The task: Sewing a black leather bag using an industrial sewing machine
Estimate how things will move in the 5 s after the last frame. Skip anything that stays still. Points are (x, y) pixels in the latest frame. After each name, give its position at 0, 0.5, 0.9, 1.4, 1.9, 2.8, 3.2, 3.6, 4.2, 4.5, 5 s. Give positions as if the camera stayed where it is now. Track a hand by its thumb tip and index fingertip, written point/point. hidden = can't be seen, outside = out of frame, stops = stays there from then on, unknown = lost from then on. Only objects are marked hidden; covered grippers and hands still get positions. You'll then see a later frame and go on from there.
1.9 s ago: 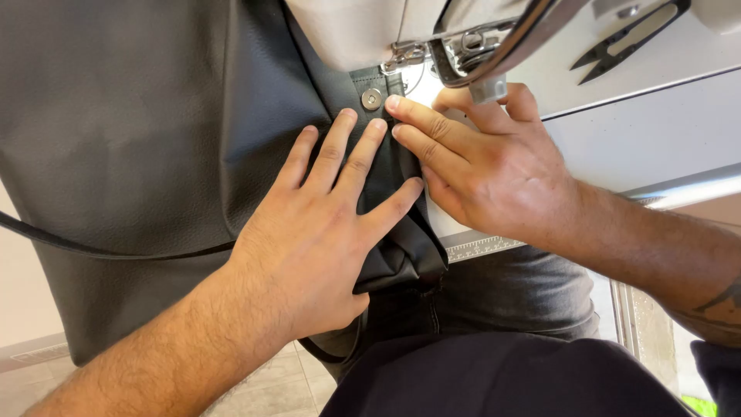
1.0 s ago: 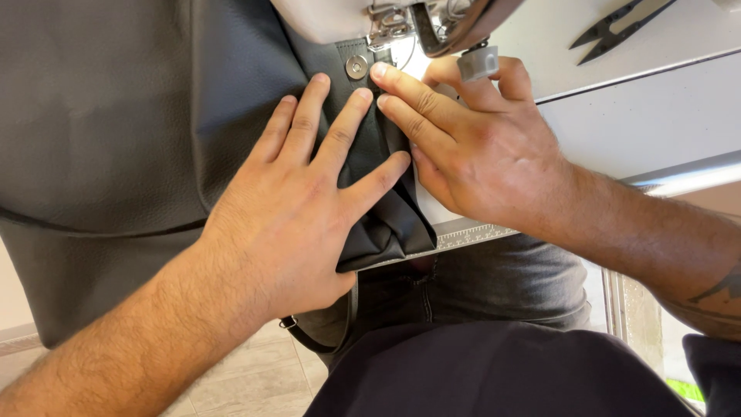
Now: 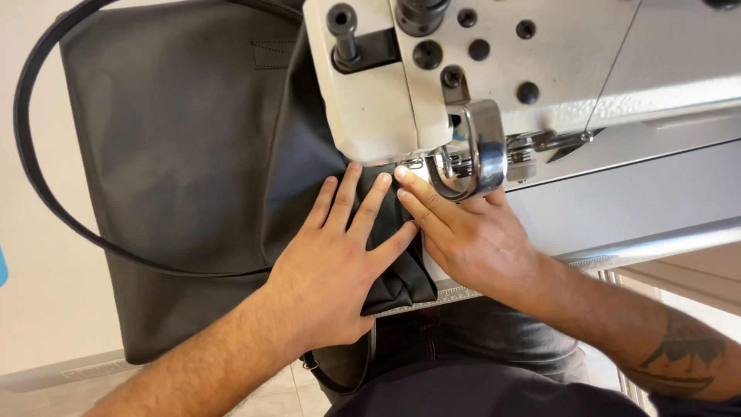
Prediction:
black leather bag with straps: (232, 176) (237, 176) (241, 170) (240, 169) (241, 167) (223, 179) (228, 173) (228, 168) (242, 162) (246, 158) (239, 167)
left hand: (372, 321)/(416, 219) (372, 319)/(418, 220) (372, 317)/(418, 219) (372, 311)/(419, 213) (372, 313)/(419, 213) (388, 320)/(381, 237) (395, 315)/(388, 238) (394, 314)/(386, 238) (396, 308)/(387, 238) (396, 306)/(383, 238) (393, 313)/(397, 219)
right hand: (426, 215)/(399, 190) (430, 213)/(403, 187) (428, 213)/(403, 184) (431, 212)/(403, 182) (445, 204)/(424, 182) (410, 181)/(405, 191) (402, 194)/(400, 192) (427, 174)/(428, 196) (425, 195)/(416, 195) (443, 193)/(418, 198) (419, 223)/(422, 218)

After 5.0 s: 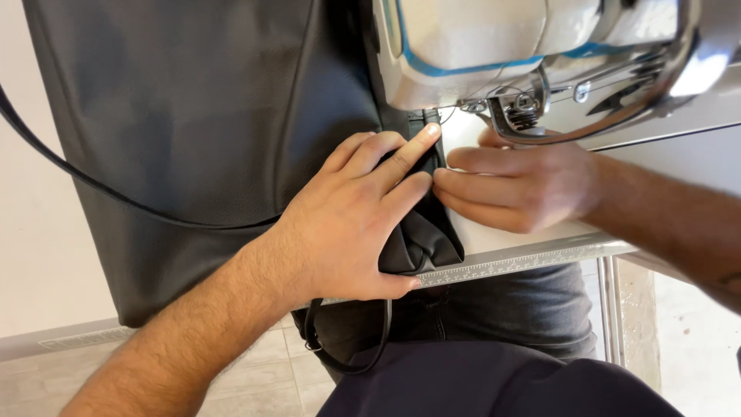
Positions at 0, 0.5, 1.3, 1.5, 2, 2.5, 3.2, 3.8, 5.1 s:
black leather bag with straps: (241, 114) (228, 121) (241, 111) (241, 109) (263, 101) (267, 101) (267, 99) (272, 106) (260, 117)
left hand: (412, 288)/(422, 184) (412, 286)/(429, 183) (420, 285)/(430, 172) (419, 289)/(431, 174) (429, 290)/(424, 191) (431, 297)/(410, 211) (434, 289)/(417, 213) (435, 286)/(419, 216) (443, 293)/(423, 234)
right hand: (450, 187)/(452, 183) (443, 187)/(448, 192) (457, 164)/(450, 156) (471, 177)/(452, 168) (455, 189)/(444, 171) (485, 144)/(440, 162) (472, 164)/(447, 166) (457, 151)/(460, 168) (448, 182)/(444, 182)

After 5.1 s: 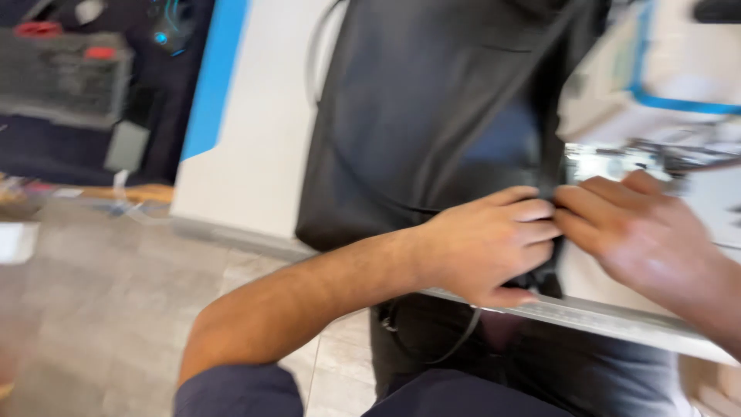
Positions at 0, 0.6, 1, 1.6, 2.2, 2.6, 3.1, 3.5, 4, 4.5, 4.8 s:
black leather bag with straps: (446, 127) (443, 132) (441, 126) (429, 142) (434, 148) (432, 147) (436, 148) (434, 143) (442, 136) (439, 127) (441, 130)
left hand: (539, 302)/(535, 250) (540, 299)/(547, 244) (549, 285)/(551, 221) (583, 300)/(569, 205) (555, 299)/(550, 217) (550, 300)/(552, 216) (556, 300)/(551, 220) (556, 300)/(545, 221) (551, 288)/(531, 221) (532, 277)/(514, 214) (534, 274)/(518, 211)
right hand: (571, 217)/(566, 218) (582, 219)/(576, 218) (591, 184)/(580, 200) (586, 191)/(585, 195) (594, 199)/(593, 208) (594, 198)/(595, 224) (596, 195)/(593, 212) (603, 201)/(593, 227) (589, 216)/(584, 209) (589, 230)/(583, 211) (601, 228)/(577, 207)

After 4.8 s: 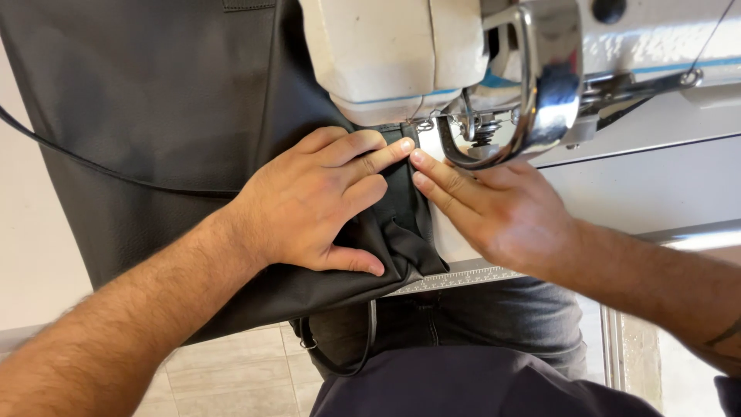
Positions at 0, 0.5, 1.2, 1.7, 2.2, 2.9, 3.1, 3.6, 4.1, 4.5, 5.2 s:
black leather bag with straps: (214, 133) (218, 127) (216, 125) (224, 122) (217, 113) (211, 107) (211, 107) (213, 124) (182, 132) (192, 133) (192, 135)
left hand: (388, 273)/(361, 195) (383, 272)/(364, 190) (383, 268)/(359, 189) (383, 262)/(360, 181) (381, 260)/(350, 186) (377, 252)/(356, 172) (376, 253)/(357, 173) (382, 290)/(393, 203) (370, 260)/(357, 250) (423, 265)/(402, 196) (409, 263)/(393, 182)
right hand: (449, 188)/(418, 173) (443, 196)/(416, 175) (439, 186)/(414, 172) (437, 178)/(418, 164) (442, 171)/(419, 159) (441, 174)/(415, 154) (442, 170)/(415, 155) (425, 184)/(417, 183) (417, 179)/(425, 180) (431, 164)/(418, 178) (426, 149)/(419, 160)

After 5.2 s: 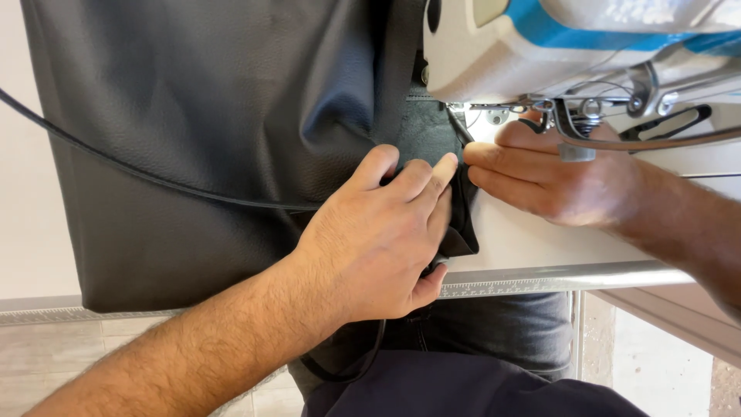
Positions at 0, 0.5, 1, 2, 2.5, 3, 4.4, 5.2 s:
black leather bag with straps: (232, 102) (230, 98) (242, 88) (243, 87) (234, 91) (239, 78) (253, 80) (254, 66)
left hand: (447, 273)/(440, 184) (450, 268)/(435, 188) (452, 264)/(430, 196) (455, 275)/(456, 167) (450, 277)/(443, 177) (448, 271)/(445, 172) (446, 271)/(444, 206) (446, 267)/(450, 165)
right hand: (492, 152)/(477, 164) (493, 159)/(480, 164) (486, 145)/(502, 181) (480, 193)/(479, 199) (451, 208)/(472, 208) (477, 196)/(465, 204) (507, 177)/(474, 173) (492, 189)/(463, 174)

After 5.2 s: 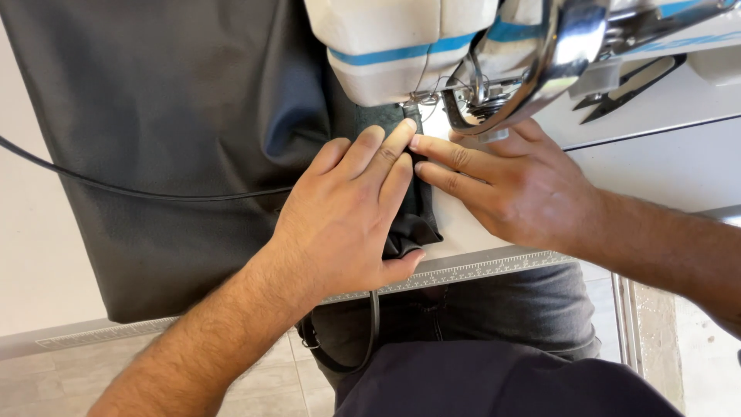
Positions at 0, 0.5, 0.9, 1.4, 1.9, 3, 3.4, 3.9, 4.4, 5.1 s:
black leather bag with straps: (208, 104) (213, 105) (219, 100) (218, 95) (211, 90) (211, 92) (210, 85) (207, 81) (208, 79) (199, 113)
left hand: (420, 255)/(405, 158) (412, 254)/(401, 158) (411, 248)/(398, 157) (403, 246)/(394, 153) (405, 241)/(391, 147) (408, 233)/(397, 166) (400, 230)/(391, 162) (402, 225)/(393, 156) (401, 228)/(395, 168) (319, 155)/(355, 101)
right hand: (452, 175)/(420, 165) (461, 169)/(418, 162) (458, 167)/(421, 160) (437, 178)/(420, 157) (423, 220)/(419, 151) (419, 219)/(410, 143) (419, 220)/(408, 138) (417, 213)/(410, 134) (419, 207)/(414, 131) (425, 210)/(426, 179)

